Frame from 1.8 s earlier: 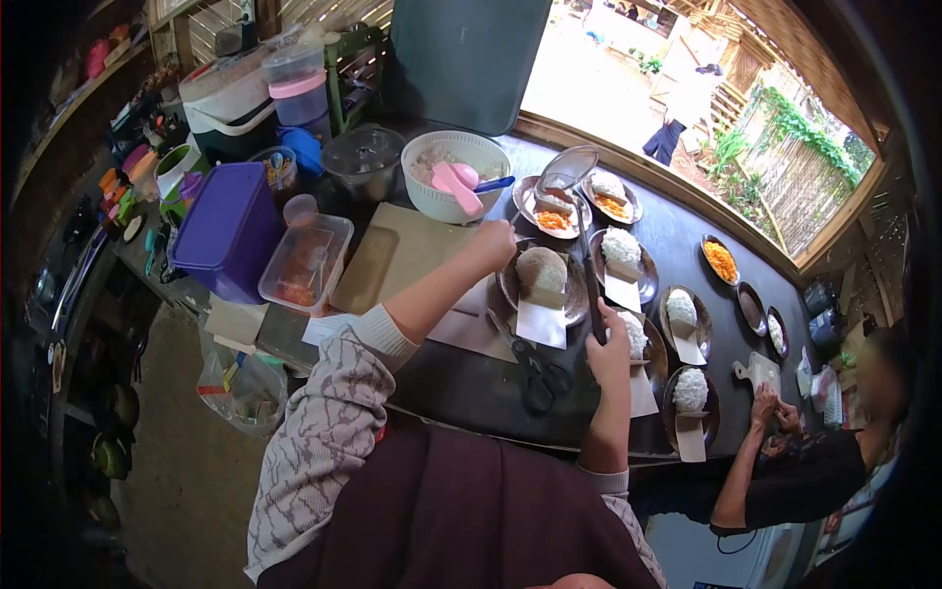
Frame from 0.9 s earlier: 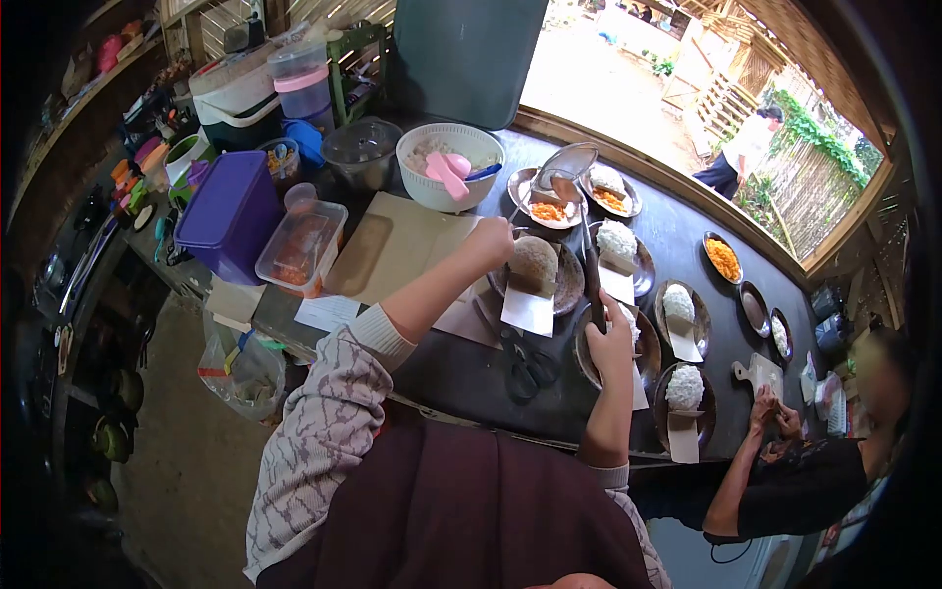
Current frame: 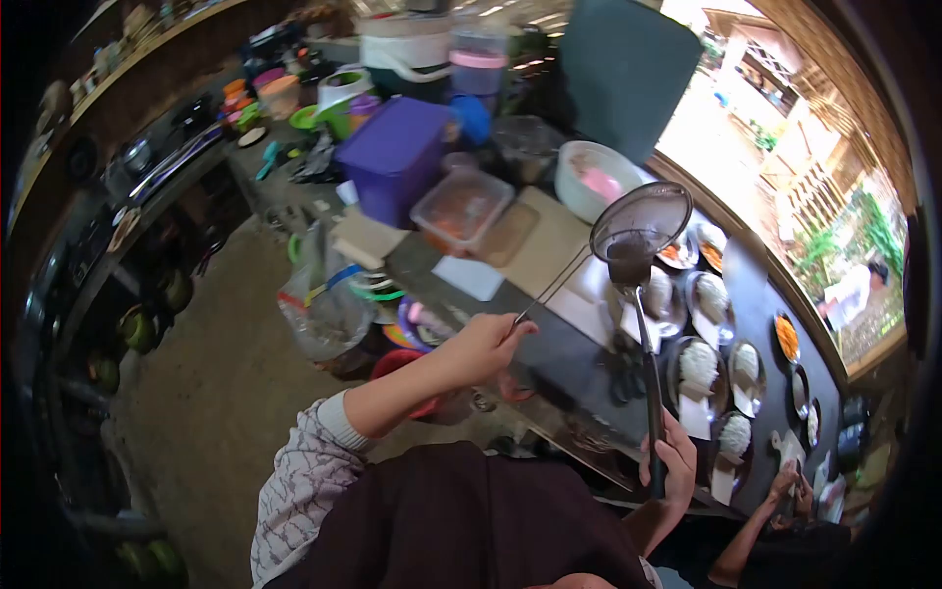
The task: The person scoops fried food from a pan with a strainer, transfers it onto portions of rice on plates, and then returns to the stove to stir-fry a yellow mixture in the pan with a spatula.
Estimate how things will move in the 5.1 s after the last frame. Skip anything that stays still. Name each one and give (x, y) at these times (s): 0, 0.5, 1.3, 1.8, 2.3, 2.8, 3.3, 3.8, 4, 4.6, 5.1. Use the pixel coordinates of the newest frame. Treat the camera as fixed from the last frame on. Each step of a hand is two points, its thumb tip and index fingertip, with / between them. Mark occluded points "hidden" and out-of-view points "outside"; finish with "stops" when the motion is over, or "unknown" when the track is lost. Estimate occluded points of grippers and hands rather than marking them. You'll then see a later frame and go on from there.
metal mesh strainer: (640, 222) (206, 282) (153, 192) (155, 161) (176, 118) (184, 95) (188, 102) (181, 104) (177, 97) stops
long metal spatula with dark handle: (649, 361) (269, 350) (182, 206) (168, 175) (188, 130) (204, 83) (202, 94) (206, 95) (202, 96) (199, 98) (196, 106)
left hand: (530, 323)/(536, 332) (185, 395)/(205, 402) (147, 251)/(155, 250) (140, 211)/(146, 206) (156, 156)/(161, 152) (175, 114)/(177, 118) (181, 119)/(181, 122) (175, 118)/(175, 121) stops
right hand: (661, 440)/(660, 402) (314, 410)/(307, 375) (191, 211)/(192, 205) (170, 176)/(174, 173) (188, 137)/(192, 133) (204, 94)/(207, 89) (207, 99)/(206, 92) (209, 103)/(210, 96) (207, 101)/(208, 96) (207, 101)/(205, 96) (202, 107)/(202, 103)

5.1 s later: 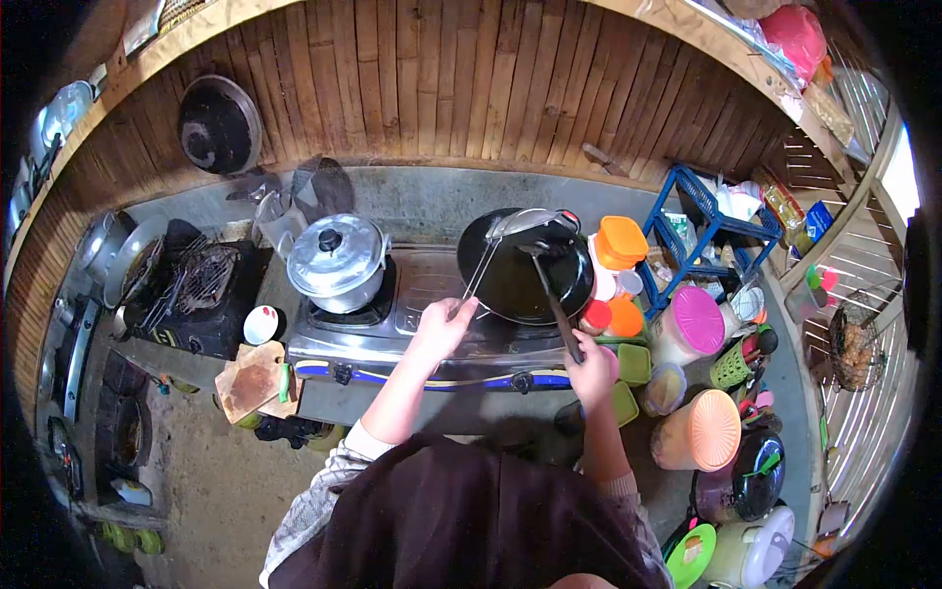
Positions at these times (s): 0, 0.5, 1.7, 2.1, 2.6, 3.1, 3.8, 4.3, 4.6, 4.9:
metal mesh strainer: (521, 222) (539, 241) (694, 481) (637, 475) (613, 476) stops
left hand: (473, 301)/(467, 311) (488, 321)/(481, 328) (591, 517)/(586, 519) (559, 523)/(554, 534) (557, 522)/(552, 533) (586, 478)/(591, 486) (482, 394)/(494, 395) (440, 339)/(434, 317) (462, 338)/(459, 340) (463, 325)/(465, 312)
right hand: (570, 353)/(576, 330) (544, 338)/(554, 319) (621, 525)/(631, 516) (597, 543)/(615, 535) (585, 538)/(602, 529) (586, 533)/(609, 525) (519, 392)/(530, 388) (520, 384)/(525, 387) stops

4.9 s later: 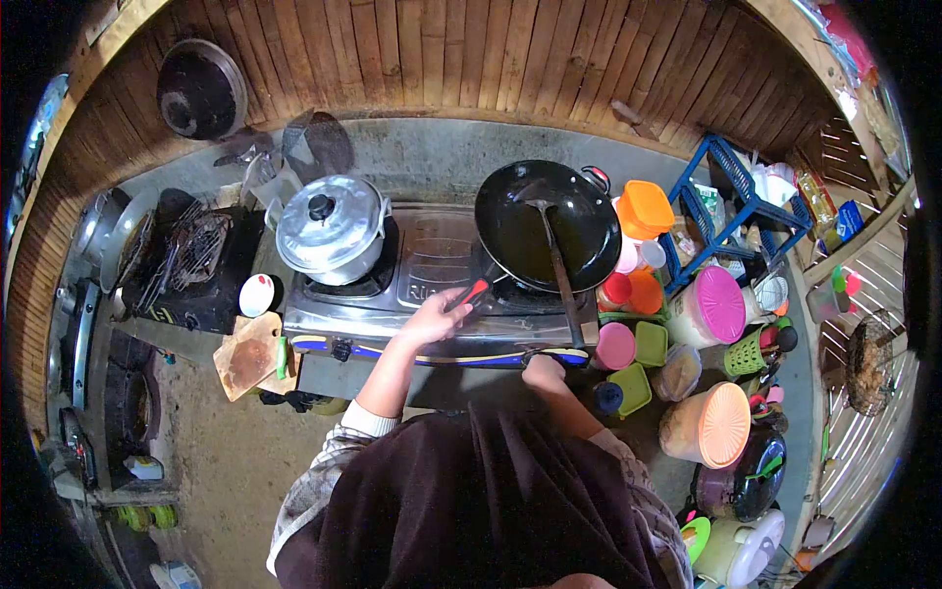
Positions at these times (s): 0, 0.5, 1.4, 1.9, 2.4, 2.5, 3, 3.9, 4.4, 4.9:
left hand: (472, 303)/(474, 288) (479, 287)/(481, 265) stops

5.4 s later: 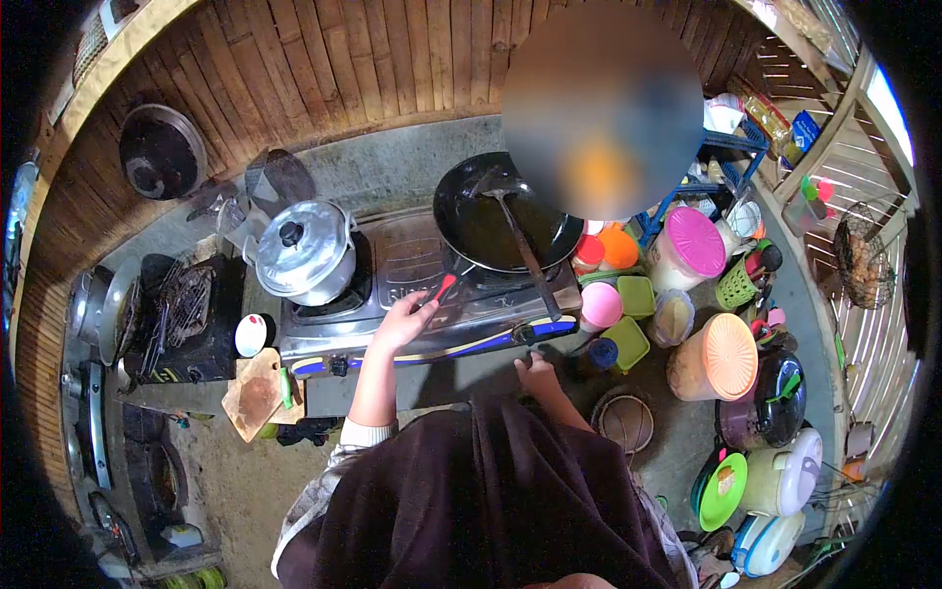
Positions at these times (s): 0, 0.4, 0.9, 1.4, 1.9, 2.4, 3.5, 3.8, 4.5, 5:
metal mesh strainer: (626, 423) (626, 423) (626, 423) (626, 423) (628, 423) (654, 419) (661, 382) (657, 381) (653, 374) (651, 374)
left hand: (436, 301)/(432, 288) (448, 306)/(454, 301) (572, 395)/(578, 395) (603, 443)/(606, 444) (610, 460)/(611, 464) (610, 472)/(609, 475) (604, 438)/(600, 433) (597, 432)/(593, 426) (590, 428)/(586, 421) (587, 426)/(585, 418)
right hand: (515, 358)/(532, 348) (520, 359)/(531, 355) (550, 400)/(555, 396) (614, 471)/(639, 471) (613, 487)/(621, 488) (624, 490)/(626, 494) (594, 454)/(603, 443) (629, 431)/(640, 420) (624, 419)/(631, 407) (636, 415)/(644, 404)

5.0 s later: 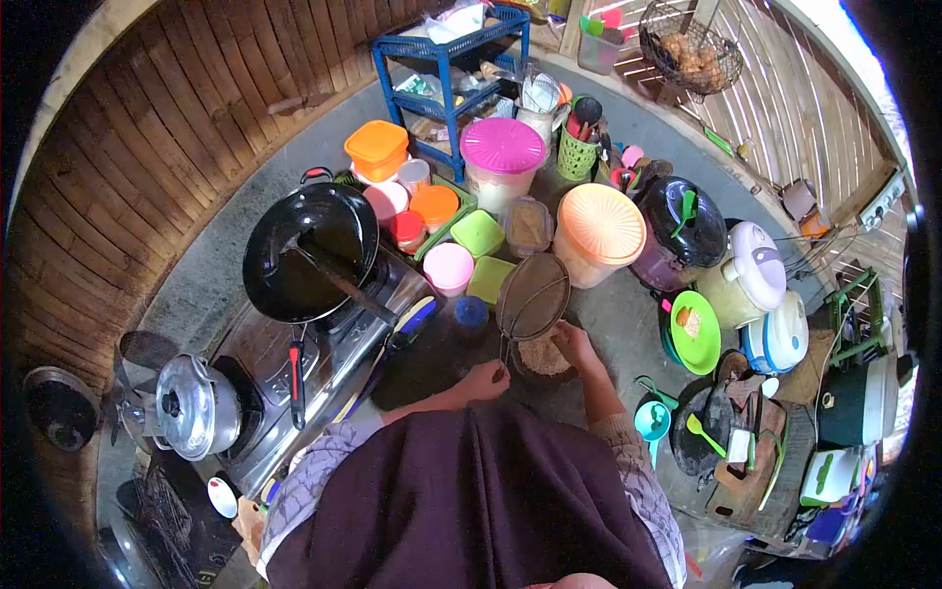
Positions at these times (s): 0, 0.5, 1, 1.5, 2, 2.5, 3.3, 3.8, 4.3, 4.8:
metal mesh strainer: (533, 296) (536, 302) (541, 310) (538, 321) (539, 324) (546, 325) (544, 320) stops
left hand: (510, 379)/(504, 374) (511, 383)/(507, 376) (515, 389)/(510, 383) (512, 396)/(509, 391) (514, 399)/(509, 392) (516, 398)/(513, 392) (516, 394)/(512, 387) stops
right hand: (552, 335)/(554, 319) (552, 335)/(553, 324) (556, 347)/(552, 328) (553, 349)/(552, 340) (556, 342)/(555, 337) (561, 330)/(557, 326) (564, 328)/(561, 324) (568, 329)/(565, 327) stops

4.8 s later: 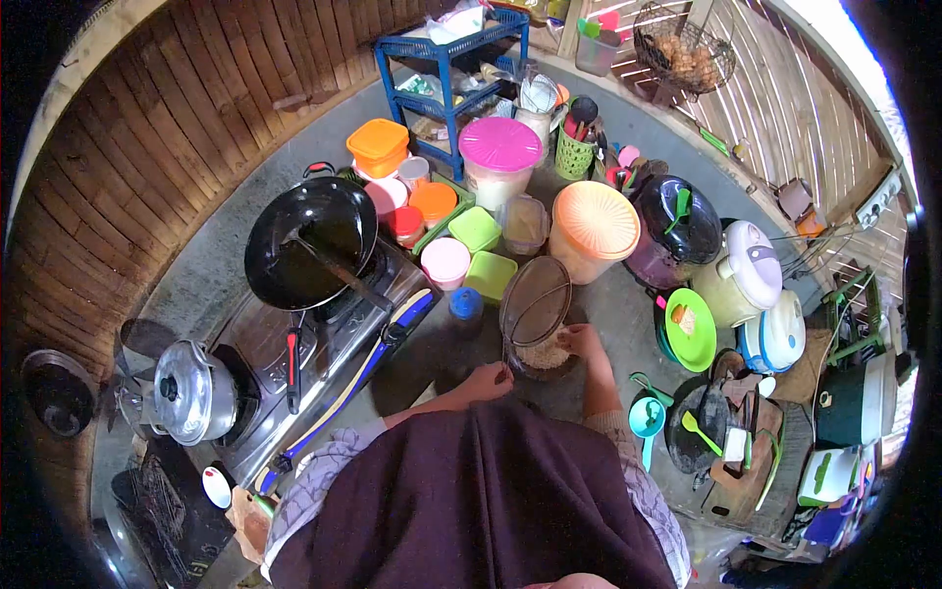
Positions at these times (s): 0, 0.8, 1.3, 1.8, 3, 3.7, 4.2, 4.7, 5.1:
metal mesh strainer: (536, 302) (533, 297) (506, 298) (443, 321) (444, 333) (511, 316) (538, 282) (535, 327) (548, 341)
small pale slice of food: (562, 340) (564, 335) (542, 268) (375, 231) (339, 242) stops
left hand: (512, 382)/(507, 375) (508, 377)/(506, 372) (485, 375)/(482, 369) (441, 391)/(436, 386) (442, 403)/(439, 398) (484, 386)/(481, 378) (536, 367)/(533, 364) (561, 396)/(564, 395) (539, 419)/(537, 421)
right hand: (558, 331)/(560, 329) (562, 332)/(562, 324) (538, 264)/(531, 263) (379, 228)/(370, 226) (347, 193)/(343, 190) (528, 340)/(532, 328) (528, 393)/(530, 368) (562, 410)/(565, 403) (585, 408)/(589, 409)

